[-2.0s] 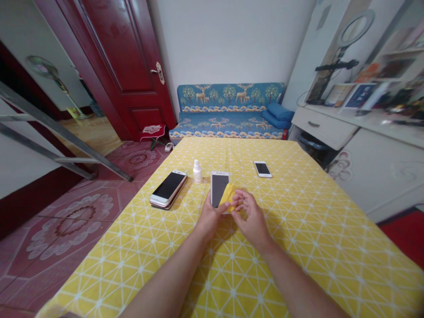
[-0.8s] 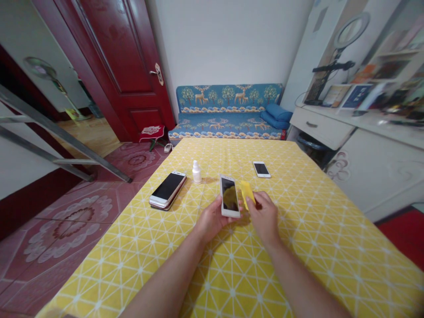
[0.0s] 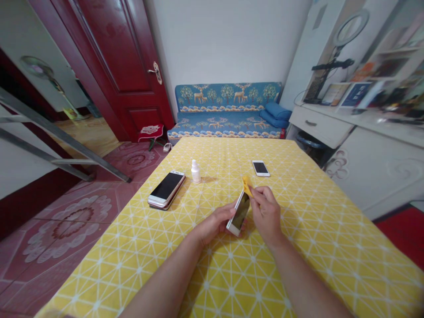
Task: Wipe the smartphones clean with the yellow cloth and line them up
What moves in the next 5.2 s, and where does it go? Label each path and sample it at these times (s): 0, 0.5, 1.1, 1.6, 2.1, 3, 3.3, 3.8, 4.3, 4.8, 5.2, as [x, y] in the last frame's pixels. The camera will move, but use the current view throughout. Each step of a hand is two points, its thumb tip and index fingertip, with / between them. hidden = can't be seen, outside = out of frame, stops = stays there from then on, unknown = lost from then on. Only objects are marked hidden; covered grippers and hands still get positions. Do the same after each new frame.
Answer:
yellow cloth: [247, 186] [241, 189] [222, 203] [224, 204] [232, 197] [251, 192] [250, 193] [238, 194] [216, 209] [228, 204] [233, 201]
white smartphone: [239, 212] [236, 213] [225, 187] [217, 188] [225, 194] [236, 211] [231, 207] [231, 212] [214, 192] [212, 193] [220, 195]
left hand: [237, 210]/[246, 204] [232, 207]/[242, 203] [221, 198]/[224, 193] [218, 194]/[219, 185] [223, 198]/[227, 194] [236, 218]/[242, 202] [232, 211]/[242, 216] [227, 201]/[240, 223] [205, 189]/[227, 195] [213, 189]/[222, 188] [215, 191]/[221, 193]
right hand: [253, 197]/[245, 185] [248, 202]/[238, 190] [232, 214]/[219, 202] [237, 211]/[222, 203] [243, 210]/[231, 199] [249, 196]/[246, 199] [249, 196]/[248, 205] [242, 204]/[234, 193] [223, 222]/[211, 212] [230, 212]/[225, 200] [240, 209]/[231, 202]

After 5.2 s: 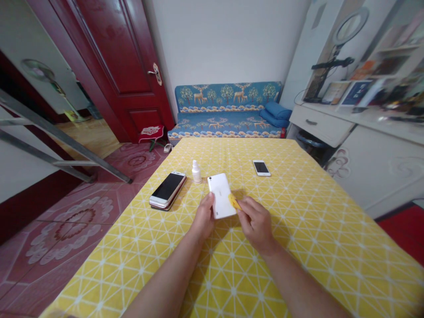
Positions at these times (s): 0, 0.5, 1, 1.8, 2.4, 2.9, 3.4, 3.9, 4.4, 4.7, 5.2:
yellow cloth: [234, 201] [250, 195] [241, 203] [241, 208] [241, 208] [241, 208] [238, 206] [234, 205] stops
white smartphone: [221, 195] [228, 199] [222, 199] [286, 166] [275, 169] [273, 168] stops
larger white smartphone: [168, 186] [168, 186] [168, 186] [168, 186] [168, 186] [168, 186] [168, 186] [168, 186] [170, 186] [174, 185] [174, 176]
left hand: [216, 192]/[222, 193] [223, 198]/[226, 199] [220, 202]/[224, 197] [235, 204]/[237, 198] [235, 203]/[237, 198] [234, 203]/[236, 198] [232, 201]/[233, 196] [171, 185]/[162, 176] [176, 193]/[160, 184] [180, 197]/[164, 190] [190, 184]/[180, 182]
right hand: [241, 209]/[232, 202] [249, 196]/[245, 190] [231, 212]/[225, 215] [288, 173]/[292, 175] [279, 173]/[279, 176] unknown

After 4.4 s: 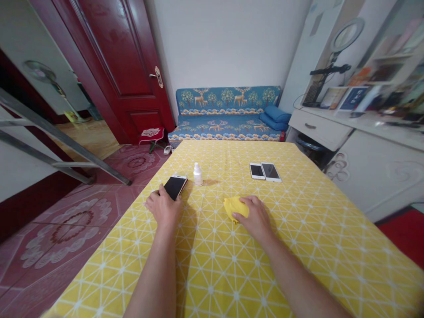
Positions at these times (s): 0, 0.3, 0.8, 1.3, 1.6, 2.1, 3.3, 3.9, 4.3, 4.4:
yellow cloth: [236, 208] [236, 209] [235, 208] [253, 194] [263, 191] [251, 198] [247, 193] [228, 213] [237, 203] [244, 197]
larger white smartphone: [172, 188] [176, 188] [177, 178] [217, 192] [232, 208] [232, 210] [236, 207] [221, 194] [233, 202] [235, 206]
left hand: [178, 195]/[161, 186] [182, 199]/[166, 192] [192, 186]/[182, 184] [215, 198]/[227, 194] [231, 218]/[237, 203] [227, 225]/[241, 209] [234, 212]/[233, 202] [219, 197]/[221, 193] [224, 200]/[231, 198] [227, 202]/[237, 200]
right hand: [236, 212]/[238, 200] [236, 212]/[239, 200] [236, 212]/[238, 206] [251, 196]/[253, 194] [260, 194]/[259, 195] [250, 199]/[247, 202] [255, 201]/[246, 189] [238, 217]/[224, 213] [248, 208]/[234, 203] [253, 204]/[241, 195]

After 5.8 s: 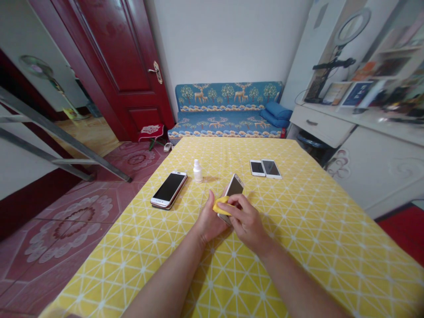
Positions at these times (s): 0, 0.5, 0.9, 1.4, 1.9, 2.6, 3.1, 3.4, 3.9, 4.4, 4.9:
yellow cloth: [221, 207] [224, 211] [249, 196] [226, 207] [242, 205] [209, 210] [227, 193] [245, 184] [229, 200] [223, 204] [228, 209]
larger white smartphone: [231, 194] [221, 191] [224, 193] [220, 190] [213, 187] [215, 190] [231, 204] [234, 206] [220, 192] [214, 189] [203, 188]
left hand: [212, 188]/[235, 200] [211, 189]/[229, 188] [221, 196]/[221, 190] [218, 196]/[214, 198] [219, 199]/[216, 187] [217, 196]/[226, 191] [225, 195]/[234, 197] [227, 199]/[242, 202] [213, 189]/[225, 185] [207, 188]/[221, 183] [204, 189]/[201, 176]
right hand: [233, 212]/[217, 205] [236, 212]/[222, 211] [251, 197]/[251, 194] [232, 213]/[224, 210] [242, 202]/[241, 201] [220, 220]/[207, 209] [237, 202]/[226, 191] [253, 197]/[244, 182] [241, 205]/[227, 200] [236, 208]/[221, 205] [222, 216]/[224, 203]

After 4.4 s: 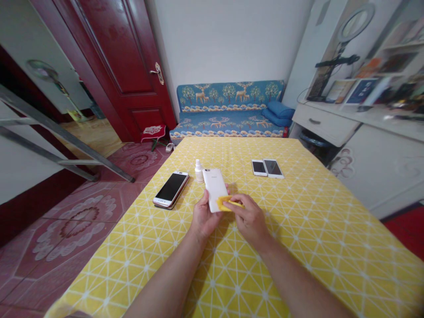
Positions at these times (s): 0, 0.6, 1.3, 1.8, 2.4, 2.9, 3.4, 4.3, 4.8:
yellow cloth: [225, 204] [230, 209] [241, 218] [241, 218] [241, 218] [241, 218] [241, 218] [228, 213] [228, 214]
larger white smartphone: [216, 189] [205, 187] [246, 184] [303, 177] [288, 170] stops
left hand: [209, 188]/[222, 182] [205, 189]/[203, 176] [241, 210]/[228, 183] [242, 209]/[241, 196] [241, 207]/[242, 198] [240, 207]/[242, 199] [240, 207]/[242, 199] [179, 184]/[175, 175] [178, 192]/[164, 182]
right hand: [238, 208]/[223, 204] [224, 215]/[225, 203] [255, 192]/[252, 195] [310, 178]/[311, 178] [297, 175]/[299, 175] [248, 174]/[249, 167] [256, 175]/[252, 169] [227, 228]/[226, 203] [229, 226]/[225, 204]

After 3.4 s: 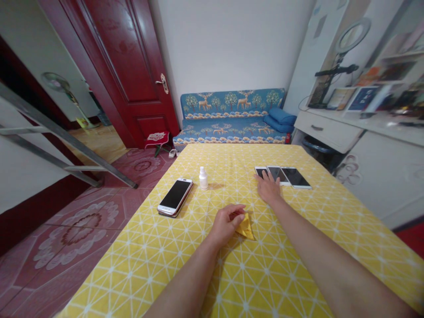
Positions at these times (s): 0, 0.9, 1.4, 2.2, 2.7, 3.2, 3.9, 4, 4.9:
yellow cloth: [246, 228] [233, 222] [233, 223] [234, 221] [249, 209] [261, 204] [268, 197] [269, 198] [256, 200]
white and rose-gold smartphone: [176, 195] [180, 191] [179, 192] [179, 187] [230, 191] [238, 200] [249, 213] [247, 212] [242, 216]
left hand: [245, 216]/[247, 207] [184, 191]/[180, 183] [182, 200]/[168, 189] [188, 197]/[171, 192] [230, 207]/[233, 201] unknown
right hand: [260, 182]/[256, 176] [232, 238]/[231, 211] [234, 236]/[230, 212] [236, 230]/[231, 210] [252, 206]/[250, 211] [259, 203]/[258, 202] [271, 202]/[266, 194] [273, 202]/[267, 194] [268, 206]/[255, 197]

